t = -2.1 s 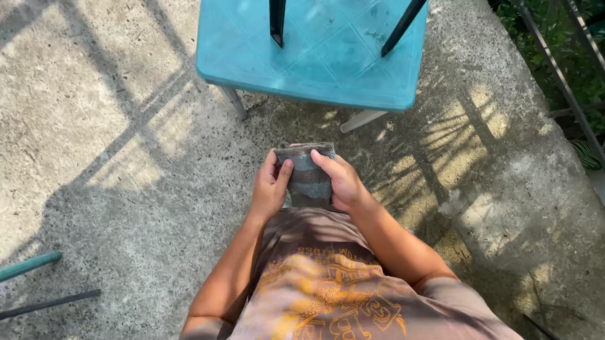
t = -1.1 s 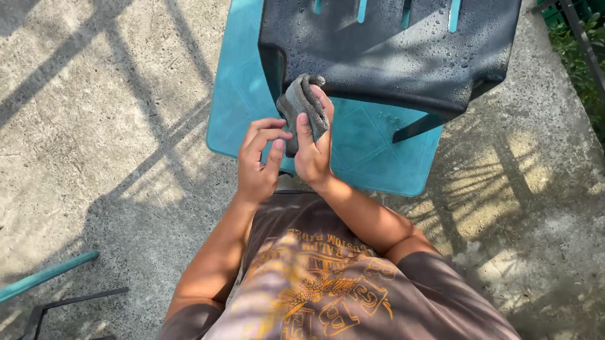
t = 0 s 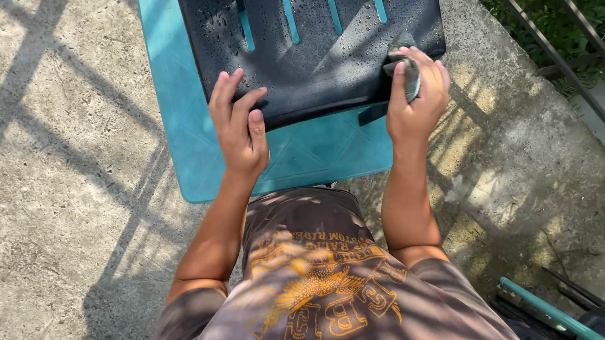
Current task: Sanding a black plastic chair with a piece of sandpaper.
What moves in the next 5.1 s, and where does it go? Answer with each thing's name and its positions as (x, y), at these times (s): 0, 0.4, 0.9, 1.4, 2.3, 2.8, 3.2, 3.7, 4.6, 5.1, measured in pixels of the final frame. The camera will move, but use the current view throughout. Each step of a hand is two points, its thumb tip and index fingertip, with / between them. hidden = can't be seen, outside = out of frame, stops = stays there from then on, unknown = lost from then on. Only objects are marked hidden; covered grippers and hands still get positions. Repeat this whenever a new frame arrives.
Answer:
grey cloth-like sanding pad: (405, 71) (257, 115) (403, 61) (299, 132) (354, 48) (270, 162) (234, 136) (184, 25) (228, 39) (286, 76)
black plastic chair: (314, 42) (329, 40) (297, 71) (309, 78) (288, 75) (281, 53) (287, 75) stops
left hand: (260, 110)/(261, 90) (229, 91)/(209, 69) (201, 161)/(196, 140) (292, 168)/(288, 153) (259, 167)/(260, 148) (263, 175)/(257, 164) (309, 191)/(302, 180) (324, 200)/(318, 175) (295, 167)/(274, 126) (279, 130)/(251, 94)
right hand: (386, 68)/(384, 62) (250, 148)/(225, 107) (391, 68)/(394, 54) (299, 148)/(282, 118) (336, 70)/(335, 50) (286, 169)/(251, 158) (270, 160)/(239, 142) (192, 34)/(174, 22) (243, 55)/(221, 39) (300, 107)/(284, 96)

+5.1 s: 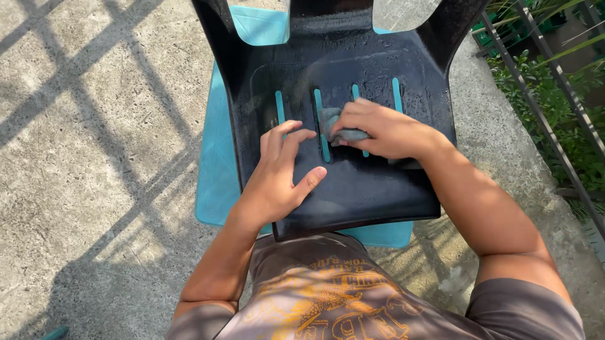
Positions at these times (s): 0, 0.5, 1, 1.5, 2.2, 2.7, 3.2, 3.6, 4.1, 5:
grey cloth-like sanding pad: (340, 127) (322, 164) (402, 153) (370, 157) (387, 106) (334, 167) (310, 159) (342, 72) (307, 90) (277, 132)
left hand: (324, 171)/(310, 134) (304, 160)/(301, 126) (372, 208)/(365, 161) (379, 217)/(372, 159) (379, 224)/(369, 171) (365, 217)/(354, 165) (366, 208)/(354, 158) (371, 211)/(366, 172) (325, 227)/(312, 221) (292, 257)/(295, 234)
right hand: (344, 155)/(333, 142) (325, 193)/(314, 173) (425, 179)/(395, 152) (373, 193)/(354, 165) (400, 134)/(382, 99) (348, 206)/(327, 193) (324, 204)/(296, 178) (343, 109)/(310, 81) (324, 117)/(286, 91) (282, 174)/(251, 146)

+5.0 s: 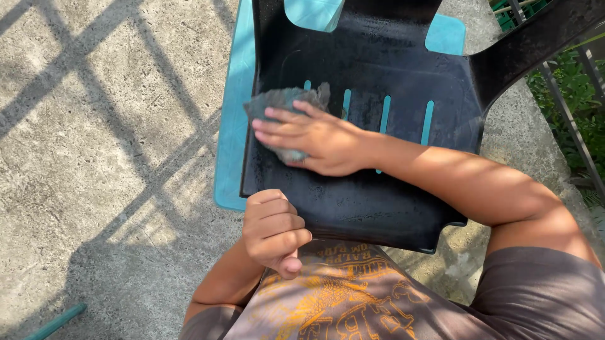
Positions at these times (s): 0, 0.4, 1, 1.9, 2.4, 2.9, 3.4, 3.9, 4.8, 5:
grey cloth-like sanding pad: (285, 121) (324, 142) (364, 174) (452, 114) (430, 178) (453, 98) (452, 97) (417, 171) (459, 166) (373, 174)
left hand: (304, 261)/(305, 233) (334, 236)/(333, 217) (401, 220)/(392, 203) (419, 220)/(416, 170) (423, 201)/(411, 148) (447, 197)/(428, 145) (455, 191)/(427, 144) (366, 249)/(367, 214) (401, 235)/(398, 201) (392, 237)/(387, 205)
right hand: (290, 166)/(258, 137) (335, 187)/(299, 159) (364, 235)/(349, 228) (413, 139)/(425, 105) (385, 221)/(386, 180) (410, 122)/(430, 84) (415, 124)/(428, 91) (373, 191)/(387, 153) (420, 185)/(429, 153) (368, 218)/(349, 182)

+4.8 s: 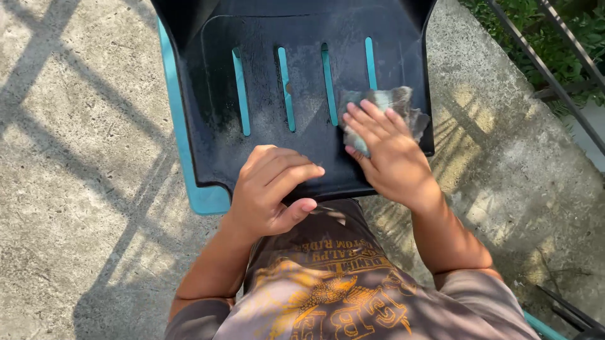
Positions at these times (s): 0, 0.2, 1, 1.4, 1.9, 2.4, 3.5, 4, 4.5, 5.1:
grey cloth-like sanding pad: (381, 118) (300, 151) (250, 75) (270, 129) (311, 163) (317, 125) (345, 103) (389, 138) (418, 122) (404, 129)
black plastic chair: (306, 87) (306, 87) (306, 87) (306, 87) (306, 87) (306, 87) (306, 87) (306, 87) (385, 49) (441, 2)
left hand: (321, 205)/(316, 171) (305, 210)/(302, 178) (312, 177)/(289, 138) (326, 193)/(297, 140) (316, 185)/(285, 131) (357, 173)/(322, 118) (367, 169)/(342, 117) (368, 168)/(356, 108) (430, 141)/(409, 87) (409, 144)/(427, 76)
right hand: (352, 147)/(349, 114) (309, 196)/(278, 166) (268, 118)/(224, 91) (299, 164)/(267, 154) (339, 196)/(287, 193) (335, 132)/(296, 129) (368, 145)/(339, 118) (415, 173)/(391, 152) (422, 127)/(417, 116) (406, 125)/(390, 110)

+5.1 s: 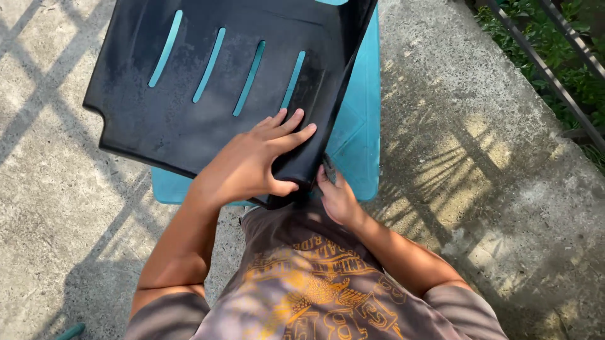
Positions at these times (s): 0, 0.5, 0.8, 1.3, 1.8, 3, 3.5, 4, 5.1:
grey cloth-like sanding pad: (328, 170) (353, 123) (335, 116) (351, 77) (346, 56) (352, 95) (329, 130) (268, 134) (256, 164)
black plastic chair: (230, 72) (221, 63) (217, 64) (218, 63) (211, 54) (233, 65) (223, 50) (165, 49) (127, 38)
left hand: (294, 189)/(311, 126) (312, 177)/(302, 123) (329, 153)/(318, 98) (313, 115)/(314, 89) (320, 91)/(319, 65) (320, 151)/(309, 119) (280, 154)/(279, 140) (189, 103)/(165, 65) (170, 123)/(167, 82)
right hand: (328, 167)/(319, 149) (356, 120)/(348, 109) (326, 117)/(324, 108) (339, 75)/(343, 56) (339, 54)/(330, 50) (345, 96)/(351, 83) (320, 138)/(328, 123) (262, 142)/(266, 122) (256, 159)/(257, 152)

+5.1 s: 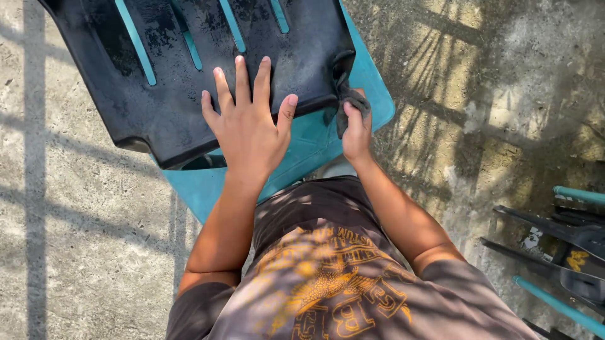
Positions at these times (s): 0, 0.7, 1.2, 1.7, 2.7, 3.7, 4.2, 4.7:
grey cloth-like sanding pad: (350, 109) (347, 119) (411, 69) (430, 26) (368, 110) (357, 86) (367, 56) (349, 123)
black plastic chair: (210, 38) (229, 45) (285, 53) (300, 40) (314, 37) (222, 38) (233, 40) (229, 40)
left hand: (293, 95)/(264, 62) (167, 126)/(164, 115) (272, 164)/(249, 142) (321, 111)/(318, 105) (295, 134)/(296, 126) (289, 119)/(283, 89) (300, 125)/(291, 93) (304, 130)/(297, 100)
right hand: (348, 104)/(345, 98) (334, 123)/(342, 115) (396, 71)/(410, 54) (415, 39)/(427, 16) (359, 117)/(369, 106) (351, 105)/(356, 90) (365, 70)/(374, 54) (335, 139)/(343, 125)

